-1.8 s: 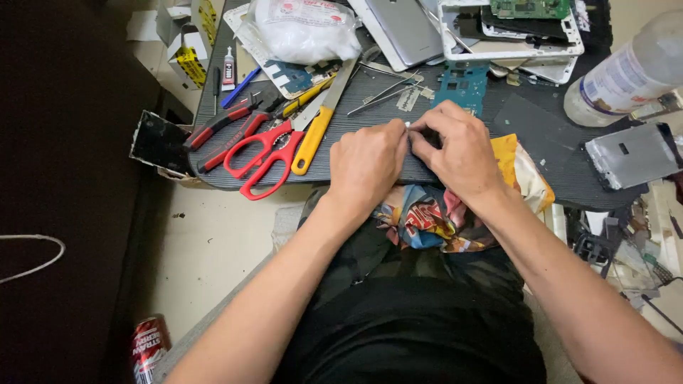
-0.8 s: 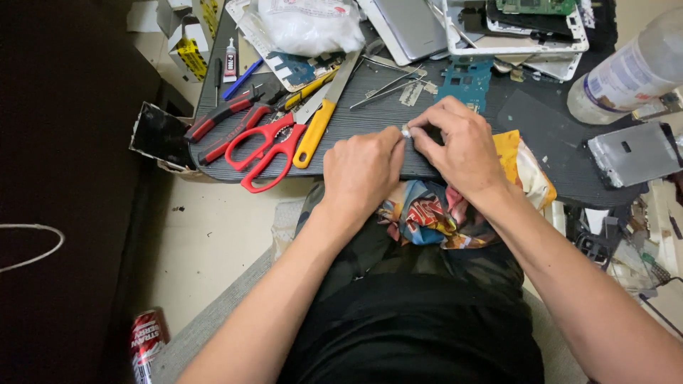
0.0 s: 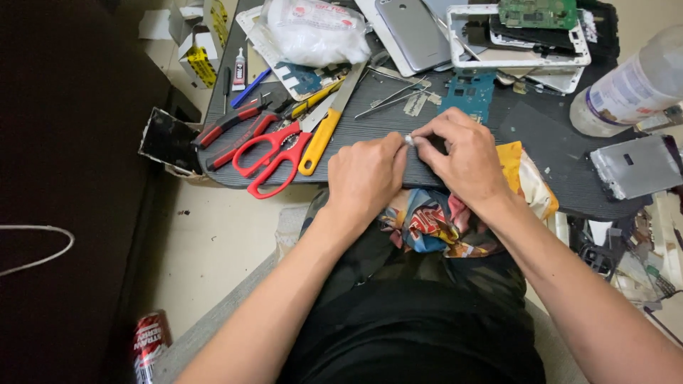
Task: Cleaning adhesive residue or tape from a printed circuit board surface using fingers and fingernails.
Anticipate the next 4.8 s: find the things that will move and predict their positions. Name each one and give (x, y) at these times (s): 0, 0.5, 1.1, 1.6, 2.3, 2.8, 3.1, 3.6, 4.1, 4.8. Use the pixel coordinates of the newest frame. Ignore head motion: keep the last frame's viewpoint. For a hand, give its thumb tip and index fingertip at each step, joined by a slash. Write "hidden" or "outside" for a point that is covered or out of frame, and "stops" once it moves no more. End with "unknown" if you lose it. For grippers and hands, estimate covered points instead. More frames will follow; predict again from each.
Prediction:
small white cotton wad: (408, 139) (409, 137) (403, 129) (402, 134) (406, 140) (405, 139) (406, 135) (410, 130) (397, 138) (389, 129)
small metal shield piece: (411, 143) (412, 141) (409, 135) (408, 139) (409, 144) (409, 142) (408, 141) (405, 143) (403, 145) (391, 138)
left hand: (401, 149)/(393, 151) (403, 151)/(393, 155) (395, 137)/(390, 137) (392, 146)/(392, 139) (400, 154)/(393, 157) (396, 152)/(390, 152) (396, 145)/(389, 146) (403, 140)/(395, 142) (387, 150)/(385, 152) (379, 139)/(379, 135)
right hand: (419, 143)/(417, 138) (420, 139)/(420, 135) (420, 144)/(422, 144) (420, 143)/(419, 139) (418, 141)/(416, 137) (417, 140)/(415, 138) (418, 140)/(415, 138) (417, 140)/(417, 138) (417, 140)/(413, 136) (405, 153)/(404, 148)

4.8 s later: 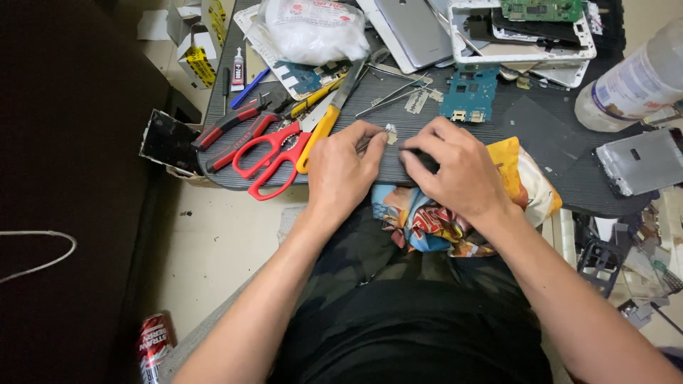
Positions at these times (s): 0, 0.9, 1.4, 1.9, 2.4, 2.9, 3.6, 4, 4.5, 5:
small white cotton wad: (390, 128) (401, 140) (405, 140) (406, 144) (406, 142) (407, 140) (396, 125) (400, 136) (410, 139) (407, 137)
small metal shield piece: (392, 138) (408, 143) (408, 145) (409, 149) (408, 146) (409, 146) (402, 138) (410, 140) stops
left hand: (379, 138)/(380, 134) (393, 156)/(393, 148) (395, 152)/(392, 157) (401, 158)/(398, 157) (402, 154)/(397, 153) (400, 152)/(397, 153) (383, 136)/(385, 131) (392, 148)/(390, 143) (406, 154)/(399, 155) (399, 149)/(394, 149)
right hand: (406, 152)/(405, 148) (420, 144)/(417, 140) (415, 142)/(414, 142) (414, 143)/(415, 142) (413, 144)/(415, 143) (414, 145)/(416, 144) (410, 143)/(412, 133) (435, 137)/(427, 123) (419, 144)/(419, 140) (418, 141)/(418, 141)

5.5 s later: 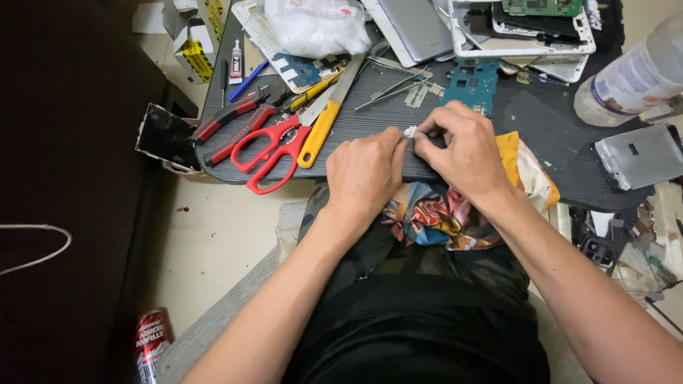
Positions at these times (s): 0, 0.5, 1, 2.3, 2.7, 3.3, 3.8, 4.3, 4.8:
small white cotton wad: (409, 131) (406, 128) (399, 119) (402, 132) (406, 134) (408, 132) (405, 134) (402, 118) (404, 125)
small metal shield piece: (413, 132) (413, 131) (412, 132) (405, 138) (408, 138) (407, 138) (407, 139) (398, 130) hidden
blue printed circuit board: (472, 85) (472, 85) (472, 85) (472, 85) (472, 85) (472, 85) (472, 85) (472, 86) (463, 114)
left hand: (400, 143)/(395, 145) (397, 139)/(395, 134) (389, 130)/(388, 122) (391, 143)/(390, 141) (397, 146)/(395, 143) (400, 142)/(397, 139) (396, 141)/(394, 139) (390, 126)/(388, 127) (390, 133)/(392, 130)
right hand: (420, 133)/(420, 134) (423, 134)/(422, 132) (417, 135)/(419, 126) (418, 137)/(411, 129) (422, 136)/(414, 127) (420, 138)/(412, 129) (420, 138)/(412, 129) (499, 91)/(520, 83) (457, 135)/(466, 130)

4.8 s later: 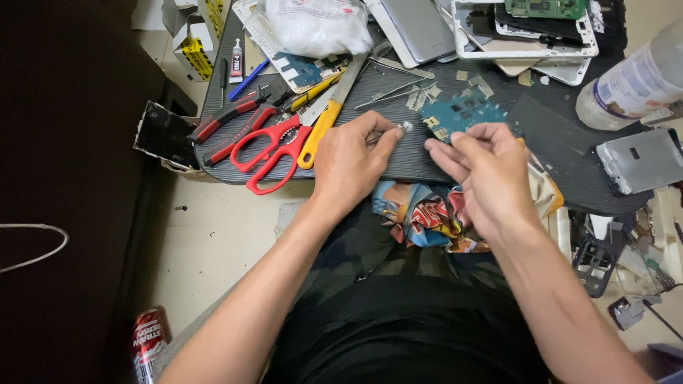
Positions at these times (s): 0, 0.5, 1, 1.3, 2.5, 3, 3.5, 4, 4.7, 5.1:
blue printed circuit board: (465, 115) (441, 134) (439, 134) stops
left hand: (392, 133)/(394, 131) (400, 147)/(395, 146) (405, 146)/(402, 144) (402, 144)/(399, 142) (399, 134)/(397, 137) (404, 141)/(399, 143) (402, 128)/(402, 122) (401, 136)/(400, 135) (398, 135)/(393, 135) (394, 138)/(389, 136)
right hand: (459, 137)/(468, 131) (449, 121)/(446, 111) (430, 128)/(427, 113) (429, 129)/(426, 115) (426, 129)/(424, 115) (428, 126)/(426, 113) (428, 128)/(433, 104) (428, 132)/(426, 111) stops

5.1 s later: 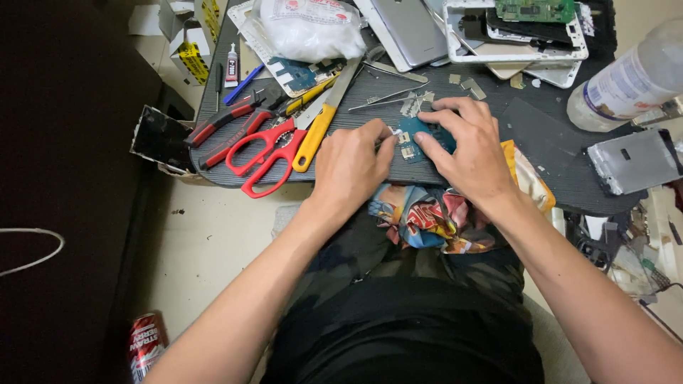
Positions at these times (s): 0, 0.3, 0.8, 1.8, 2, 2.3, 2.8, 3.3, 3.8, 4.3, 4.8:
small white cotton wad: (397, 132) (401, 134) (406, 131) (398, 135) (400, 131) (398, 134) (408, 131) (411, 142) (406, 136) (397, 135) hidden
left hand: (390, 142)/(386, 140) (392, 143)/(388, 141) (397, 139)/(393, 137) (391, 143)/(387, 142) (395, 143)/(391, 140) (393, 142)/(388, 140) (397, 140)/(398, 139) (403, 145)/(405, 138) (397, 142)/(397, 139) (392, 139)/(389, 142) (392, 134)/(396, 131)
right hand: (421, 135)/(418, 117) (418, 135)/(417, 116) (420, 134)/(417, 115) (419, 134)/(420, 118) (416, 135)/(417, 117) (417, 133)/(417, 115) (420, 129)/(425, 112) (414, 139)/(420, 135) (407, 146)/(417, 130) (396, 155)/(414, 114) (411, 152)/(412, 116)

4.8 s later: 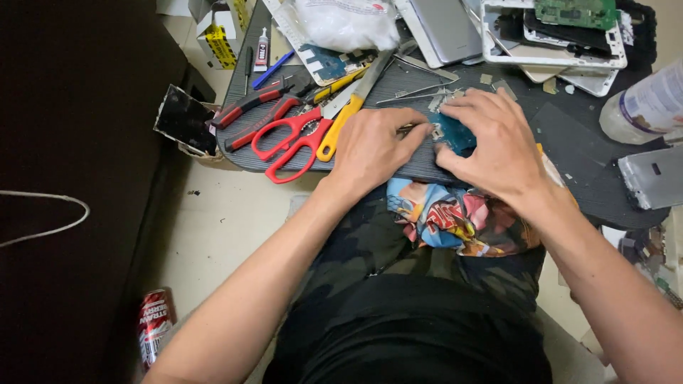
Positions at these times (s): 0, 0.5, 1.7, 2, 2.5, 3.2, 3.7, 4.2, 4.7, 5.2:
blue printed circuit board: (459, 129) (460, 116) stops
left hand: (420, 127)/(424, 124) (425, 125)/(426, 122) (425, 134)/(427, 129) (431, 136)/(431, 134) (430, 141)/(428, 138) (433, 137)/(433, 136) (432, 137)/(432, 136) (437, 143)/(433, 141) (431, 134)/(432, 130) (431, 139)/(432, 137)
right hand: (436, 148)/(439, 111) (464, 139)/(468, 105) (456, 126)/(459, 99) (460, 121)/(454, 99) (455, 122)/(444, 97) stops

